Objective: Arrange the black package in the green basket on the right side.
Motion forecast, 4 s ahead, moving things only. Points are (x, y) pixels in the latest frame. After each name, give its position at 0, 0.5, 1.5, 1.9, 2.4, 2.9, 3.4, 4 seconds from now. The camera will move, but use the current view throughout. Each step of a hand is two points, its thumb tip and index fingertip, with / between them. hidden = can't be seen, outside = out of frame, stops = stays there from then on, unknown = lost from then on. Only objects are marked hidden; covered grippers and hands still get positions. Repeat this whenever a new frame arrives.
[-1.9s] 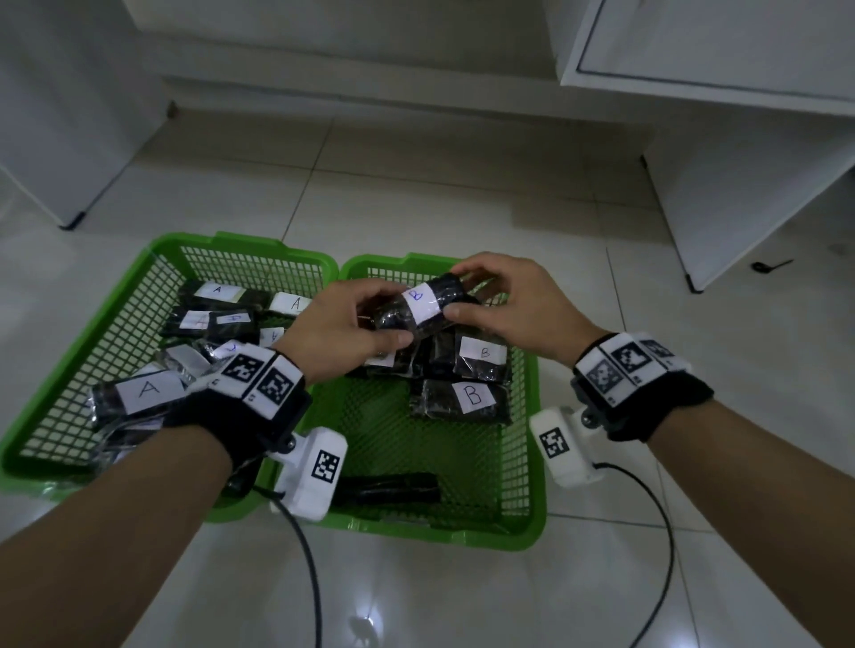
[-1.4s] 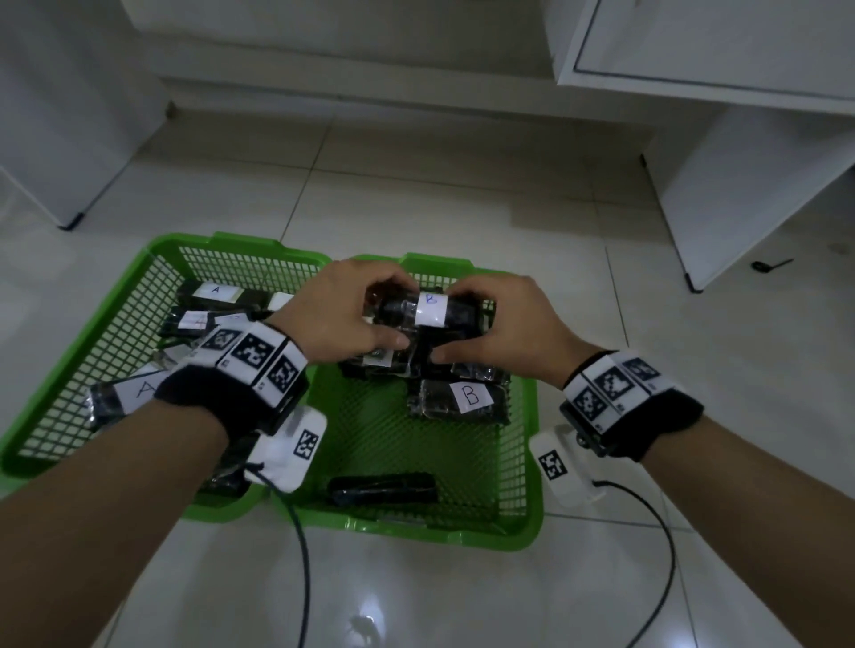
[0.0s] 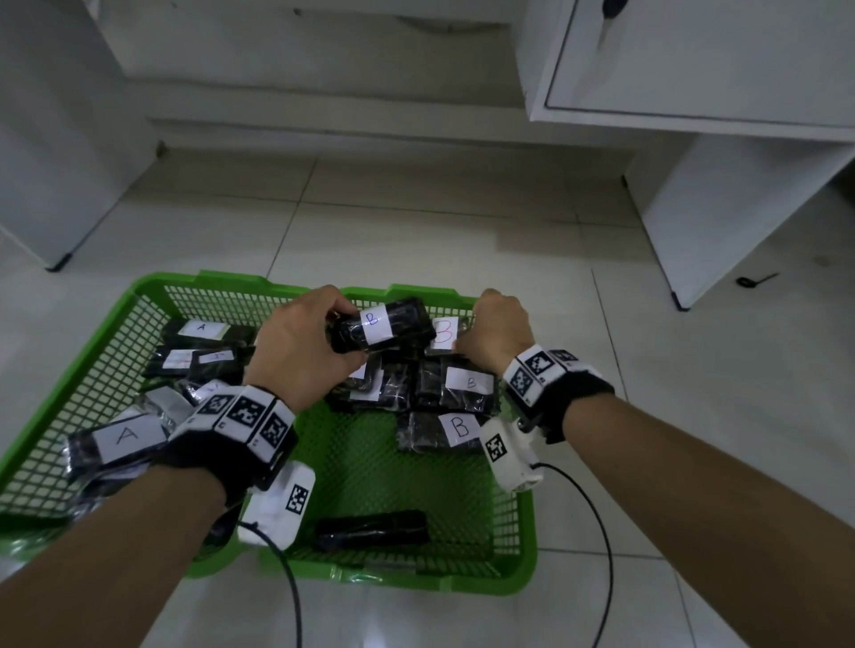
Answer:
black roll package with blue B label: (381, 325) (386, 306) (464, 331) (439, 333) (459, 336) stops
small package with red B label: (445, 334) (443, 331) hidden hidden (477, 343) (423, 360) (407, 369) (404, 371)
left hand: (364, 356)/(351, 318) (373, 344)/(353, 305) (447, 357)/(444, 321) (391, 367)/(384, 332) (389, 354)/(384, 351) (399, 368)/(397, 373) (364, 372)/(369, 346) (385, 546)/(376, 505)
right hand: (461, 341)/(476, 324) (449, 331)/(469, 316) (483, 339)/(497, 335) (456, 332)/(468, 336) (475, 320)/(476, 338) (415, 396)/(423, 346) (406, 404)/(427, 368) (392, 413)/(421, 377)

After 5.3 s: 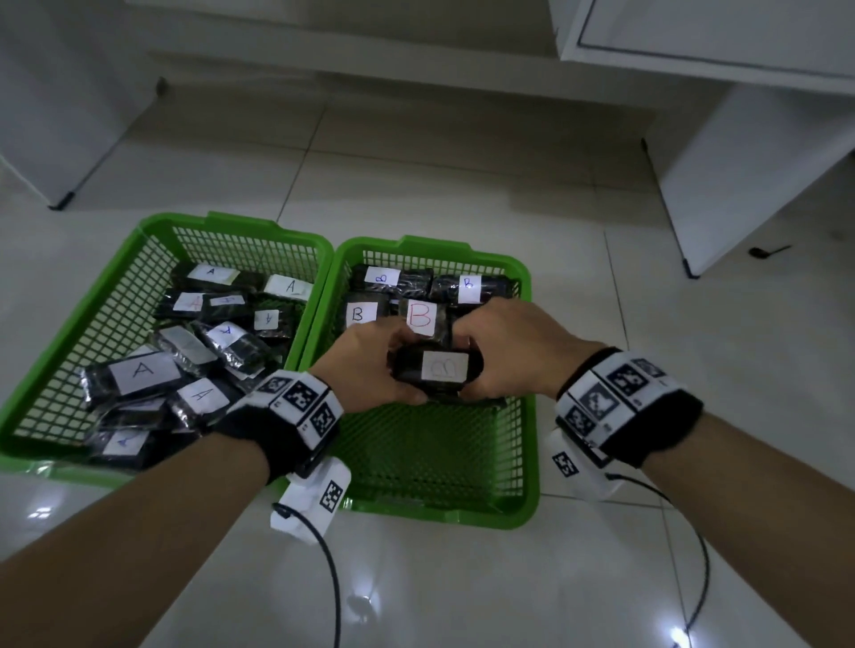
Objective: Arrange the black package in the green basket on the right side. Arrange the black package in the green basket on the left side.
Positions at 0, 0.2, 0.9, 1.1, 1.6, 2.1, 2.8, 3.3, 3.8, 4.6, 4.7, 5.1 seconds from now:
long black package with faint B label: (437, 366) (440, 373) (440, 371) (445, 372) (459, 370) stops
long flat package with yellow-edged A label: (216, 275) (216, 275) (216, 275) (216, 275) (216, 275) (216, 275) (216, 275) (216, 275) (219, 277) (158, 228) (158, 229) (192, 240)
small black package with blue A label: (270, 321) (270, 321) (270, 321) (270, 321) (270, 321) (270, 321) (222, 298) (221, 299) (236, 301) (246, 286) (238, 288) (238, 275)
left hand: (421, 400)/(413, 350) (420, 402)/(402, 367) (430, 395)/(406, 371) (432, 401)/(411, 375) (373, 356)/(364, 351) (215, 266)/(208, 270) (207, 294)/(207, 297) (187, 277)/(198, 266) (192, 301)/(206, 278) (128, 243)/(140, 231) (129, 243)/(143, 231) (165, 232)/(184, 223)
right hand: (457, 399)/(468, 363) (467, 413)/(471, 369) (477, 382)/(455, 348) (481, 386)/(462, 346) (422, 346)/(440, 329) (302, 291)/(321, 290) (200, 320)/(225, 307) (222, 311)/(253, 317) (235, 298)/(248, 325) (263, 287)/(265, 276) (258, 285)/(254, 266) (236, 286)/(237, 291)

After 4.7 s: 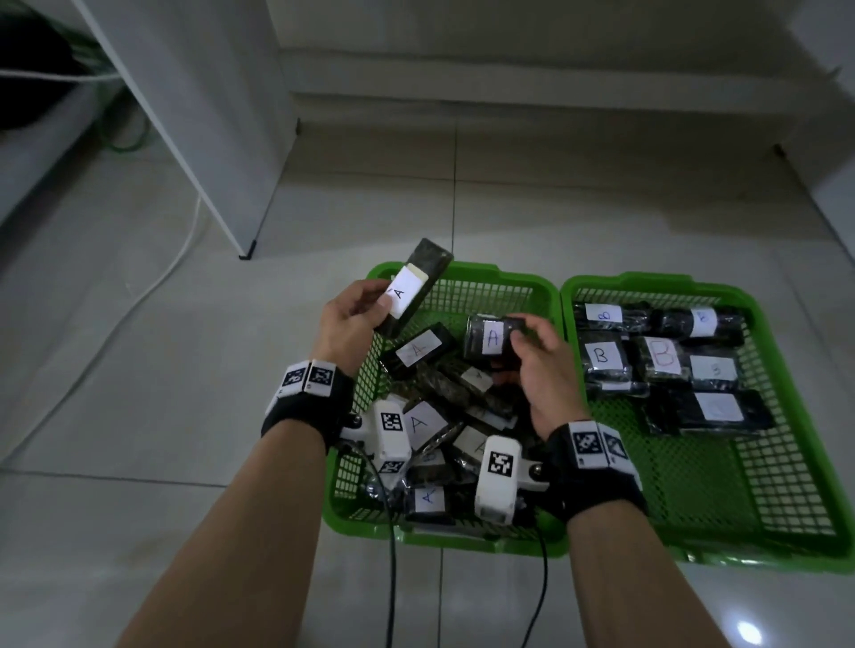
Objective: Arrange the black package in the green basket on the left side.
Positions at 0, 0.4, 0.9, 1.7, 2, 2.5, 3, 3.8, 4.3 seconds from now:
long flat package with yellow-edged A label: (412, 285) (436, 292) (426, 267) (430, 320) stops
long black package with red A label: (418, 349) (418, 349) (421, 349) (501, 310) (531, 293) (524, 291) (459, 314) (416, 345) hidden
left hand: (385, 301)/(391, 287) (409, 285)/(421, 275) (394, 276)/(405, 264) (414, 325)/(414, 314) (401, 319)/(417, 313) (409, 323)/(403, 330) (420, 312)/(415, 298) (368, 337)/(395, 287) (436, 339)/(452, 335)
right hand: (514, 335)/(505, 316) (480, 335)/(477, 339) (435, 340)/(437, 334) (529, 314)/(523, 316) (556, 308)/(539, 303) (554, 305)/(541, 300) (488, 324)/(498, 296) (437, 350)/(442, 350) (508, 355)/(506, 342)

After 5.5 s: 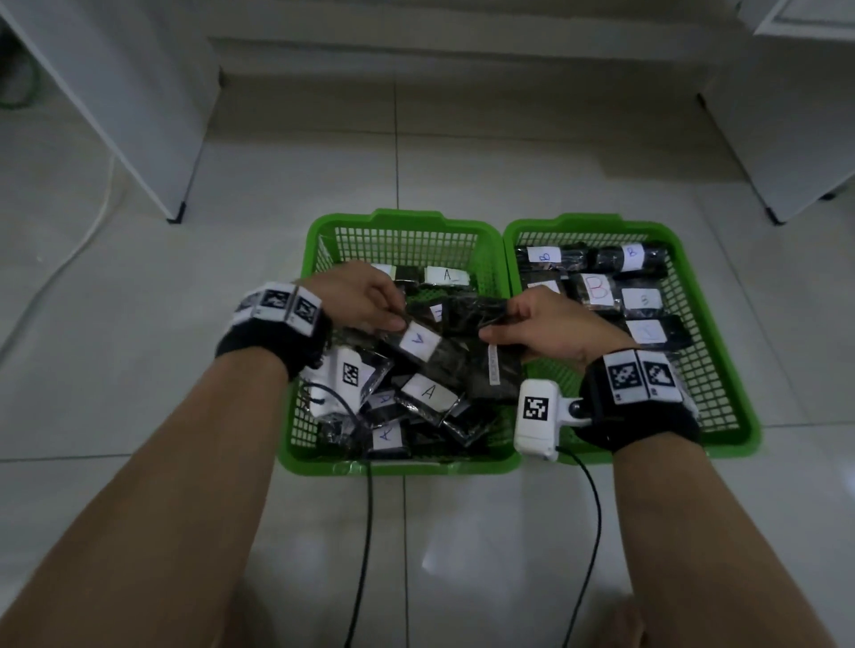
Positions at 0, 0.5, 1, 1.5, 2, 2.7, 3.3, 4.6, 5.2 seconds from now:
shiny dark package with blue A label: (422, 343) (375, 349) (389, 359) (389, 359) (389, 359) (389, 359) hidden hidden hidden
dark package with thin black A label: hidden (435, 361) (439, 358) (439, 358) (441, 357) (471, 333) (437, 272) (365, 297) (366, 296)
small package with pale red A label: hidden hidden hidden hidden hidden hidden hidden (360, 351) (370, 329)
left hand: (403, 330)/(401, 317) (367, 315)/(372, 308) (388, 319)/(379, 315) (376, 315)/(356, 318) (383, 331)/(387, 324) (395, 351)/(407, 340) (414, 256)/(415, 250) (326, 298)/(357, 265) (356, 265)/(382, 259)
right hand: (481, 336)/(484, 338) (455, 342)/(448, 339) (452, 319)/(445, 302) (442, 326)/(437, 287) (433, 348)/(442, 338) (454, 323)/(457, 314) (443, 298)/(441, 253) (373, 314)/(382, 285) (377, 328)/(383, 323)

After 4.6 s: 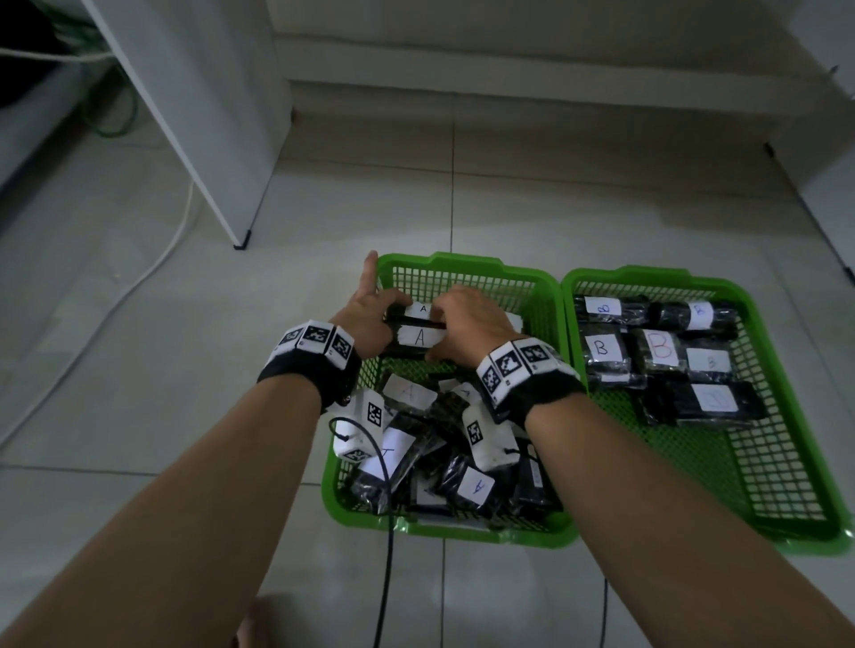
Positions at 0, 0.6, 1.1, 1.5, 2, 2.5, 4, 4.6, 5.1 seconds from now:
small package with pale red A label: (409, 393) (423, 373) (531, 311) (533, 302) (500, 311) (490, 313) (497, 315) stops
slim dark package with long A label: (521, 416) (521, 416) (521, 416) (521, 416) (521, 416) hidden hidden hidden (531, 360)
left hand: (379, 336)/(412, 304) (414, 307)/(440, 303) (433, 345)/(445, 346) (425, 341)/(437, 343) (425, 347)/(433, 329) (426, 344)/(435, 330) (431, 338)/(448, 349) (454, 421)/(449, 390) (462, 395)/(456, 384)
right hand: (425, 356)/(435, 327) (431, 374)/(437, 368) (541, 308)/(525, 305) (529, 336)/(526, 291) (500, 328)/(512, 306) (511, 321)/(504, 315) (510, 337)/(496, 345) (516, 392)/(514, 385) (526, 340)/(524, 320)

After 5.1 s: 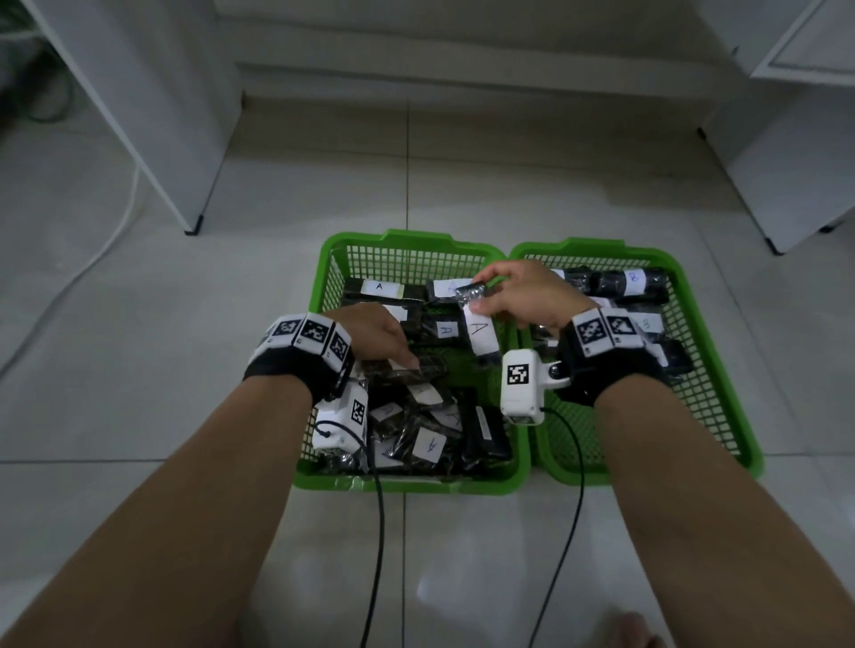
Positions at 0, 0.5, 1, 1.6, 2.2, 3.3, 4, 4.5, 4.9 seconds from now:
slim dark package with long A label: (478, 325) (445, 303) hidden hidden hidden (434, 285) (447, 278) (441, 299) (406, 313)
left hand: (415, 362)/(411, 353) (393, 310)/(406, 307) (369, 324)/(369, 315) (368, 323)/(371, 313) (369, 328)/(379, 330) (368, 346)/(387, 331) (380, 324)/(390, 314) (417, 282)/(417, 287) (382, 289)/(370, 304)
right hand: (473, 306)/(471, 289) (444, 314)/(462, 313) (453, 325)/(452, 314) (454, 320)/(451, 310) (429, 318)/(428, 319) (431, 311)/(429, 310) (422, 289)/(455, 293) (448, 304)/(442, 286) (450, 314)/(458, 298)

